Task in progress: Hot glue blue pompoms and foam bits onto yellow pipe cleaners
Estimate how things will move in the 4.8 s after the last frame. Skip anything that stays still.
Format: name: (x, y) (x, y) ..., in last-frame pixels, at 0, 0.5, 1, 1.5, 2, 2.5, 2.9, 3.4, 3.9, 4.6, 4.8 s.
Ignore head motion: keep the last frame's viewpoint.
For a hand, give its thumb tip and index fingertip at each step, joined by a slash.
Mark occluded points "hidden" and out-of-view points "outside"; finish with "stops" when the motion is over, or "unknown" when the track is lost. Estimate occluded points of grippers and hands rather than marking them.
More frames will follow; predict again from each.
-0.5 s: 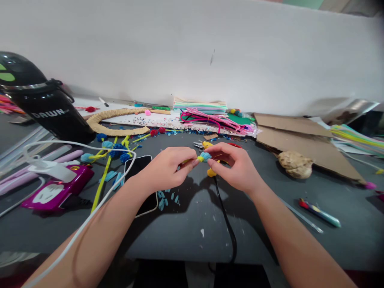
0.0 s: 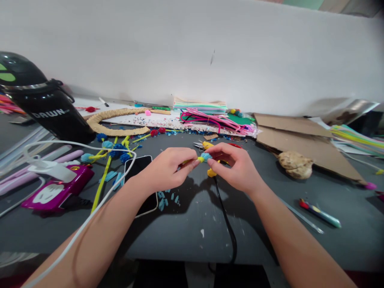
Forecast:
yellow pipe cleaner with light blue flower head: (203, 158) (203, 158) (184, 133) (177, 129) (178, 129) (179, 129) (190, 133) (197, 139) (197, 139) (184, 126) (196, 138)
small light blue foam bit: hidden hidden hidden hidden (176, 173) (191, 163) (197, 159) (197, 153) (196, 154) (182, 141) (190, 153)
left hand: (198, 163)/(190, 170) (199, 164)/(190, 171) (180, 139)/(173, 149) (175, 134)/(173, 144) (176, 134)/(173, 146) (177, 134)/(175, 146) (189, 138)/(188, 150) (196, 145)/(192, 157) (195, 144)/(190, 156) (182, 132)/(176, 147) (192, 141)/(185, 155)
right hand: (209, 162)/(206, 155) (209, 161)/(206, 156) (197, 167)/(205, 179) (178, 176)/(167, 171) (177, 175)/(176, 176) (192, 162)/(190, 164) (198, 159)/(198, 154) (199, 157)/(197, 153) (198, 155)/(198, 156) (219, 145)/(218, 133) (211, 151)/(215, 127)

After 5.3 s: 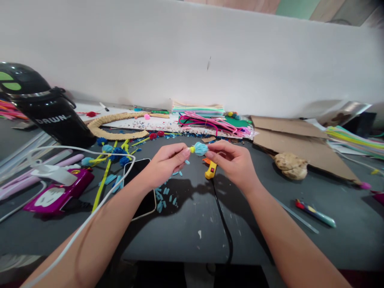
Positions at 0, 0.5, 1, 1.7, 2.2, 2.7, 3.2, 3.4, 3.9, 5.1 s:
yellow pipe cleaner with light blue flower head: (197, 149) (198, 150) (191, 142) (190, 137) (195, 141) (200, 145) (194, 142) (195, 146) (195, 148) (196, 151)
small light blue foam bit: (187, 162) (187, 164) (181, 157) (184, 152) (190, 157) (194, 158) (202, 149) stops
left hand: (192, 151)/(182, 164) (193, 152)/(183, 166) (185, 145)/(179, 159) (186, 140)/(179, 154) (191, 147)/(184, 160) (196, 150)/(188, 164) (190, 150)/(187, 158) (192, 152)/(188, 161) (192, 150)/(187, 163) (195, 155)/(189, 165)
right hand: (208, 155)/(205, 149) (210, 150)/(209, 151) (248, 128)/(245, 143) (201, 161)/(202, 163) (191, 163)/(191, 159) (195, 159)/(195, 161) (206, 152)/(207, 152) (208, 150)/(208, 151) (209, 149)/(209, 150) (206, 152)/(206, 153)

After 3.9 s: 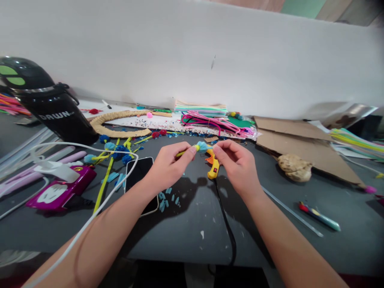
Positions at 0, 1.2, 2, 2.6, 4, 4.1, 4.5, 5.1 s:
yellow pipe cleaner with light blue flower head: (200, 147) (200, 150) (201, 152) (203, 154) (202, 162) stops
left hand: (197, 150)/(191, 163) (200, 154)/(193, 165) (199, 158)/(193, 167) (199, 159)/(194, 168) (198, 164)/(193, 172) stops
right hand: (214, 148)/(214, 150) (211, 152)/(211, 153) (210, 152)/(211, 154) (214, 151)/(213, 147) (206, 165)/(208, 161) (206, 165)/(208, 161) (210, 157)/(204, 157) (206, 161)/(203, 159)

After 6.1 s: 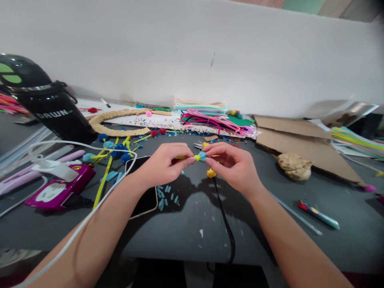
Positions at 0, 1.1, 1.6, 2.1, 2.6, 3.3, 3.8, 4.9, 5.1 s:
yellow pipe cleaner with light blue flower head: (200, 157) (200, 158) (201, 160) (200, 160) (199, 152) (198, 156) (199, 160) (197, 151) (194, 148)
left hand: (196, 161)/(192, 167) (197, 161)/(193, 168) (197, 162)/(193, 169) (197, 162)/(193, 169) (194, 151)/(187, 165) (196, 155)/(186, 170) (198, 158)/(187, 172) (194, 151)/(185, 164) (190, 150)/(183, 160)
right hand: (208, 162)/(207, 157) (207, 162)/(211, 159) (205, 164)/(209, 162) (206, 161)/(208, 160) (207, 159)/(204, 150) (205, 157)/(202, 152) (201, 160)/(202, 156) (220, 151)/(220, 159) (221, 153)/(229, 166)

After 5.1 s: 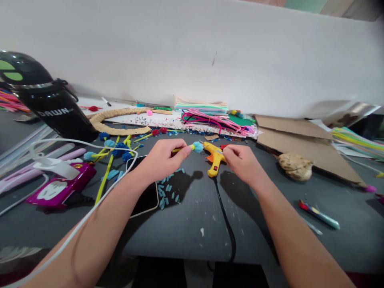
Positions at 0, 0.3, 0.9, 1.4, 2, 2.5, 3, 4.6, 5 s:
yellow pipe cleaner with light blue flower head: (196, 147) (194, 146) (188, 134) (188, 135) (187, 137) (188, 138) (188, 138) (229, 154) (234, 168)
yellow hot glue gun: (216, 156) (216, 154) (221, 133) (240, 127) (225, 149) (223, 152) (224, 151) hidden (221, 144)
left hand: (191, 149)/(184, 159) (189, 148)/(186, 157) (183, 139)/(182, 146) (183, 140)/(183, 146) (184, 140)/(182, 148) (185, 142)/(183, 149) (185, 142)/(183, 149) (215, 161)/(221, 168) (219, 178)/(221, 188)
right hand: (222, 152)/(230, 165) (209, 160)/(224, 172) (223, 141)/(222, 145) (238, 136)/(229, 138) (212, 155)/(214, 164) (211, 161)/(215, 168) (212, 160)/(218, 169) unknown

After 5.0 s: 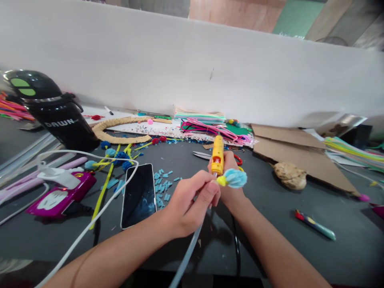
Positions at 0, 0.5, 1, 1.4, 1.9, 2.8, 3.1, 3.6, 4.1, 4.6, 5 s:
yellow pipe cleaner with light blue flower head: (229, 179) (226, 176) (212, 159) (215, 163) (209, 157) (184, 147) (188, 149) stops
yellow hot glue gun: (218, 155) (217, 155) (220, 147) (218, 148) (216, 152) (222, 158) stops
left hand: (215, 189)/(217, 199) (214, 188)/(216, 198) (202, 166)/(205, 182) (205, 166)/(207, 183) (203, 165)/(206, 180) (181, 151)/(179, 159) (185, 153)/(183, 160) stops
right hand: (209, 167)/(215, 161) (209, 166)/(218, 161) (214, 165)/(219, 158) (214, 165)/(218, 158) (216, 167)/(218, 159) (210, 164)/(211, 172) (208, 167)/(211, 176) (209, 170)/(212, 179) stops

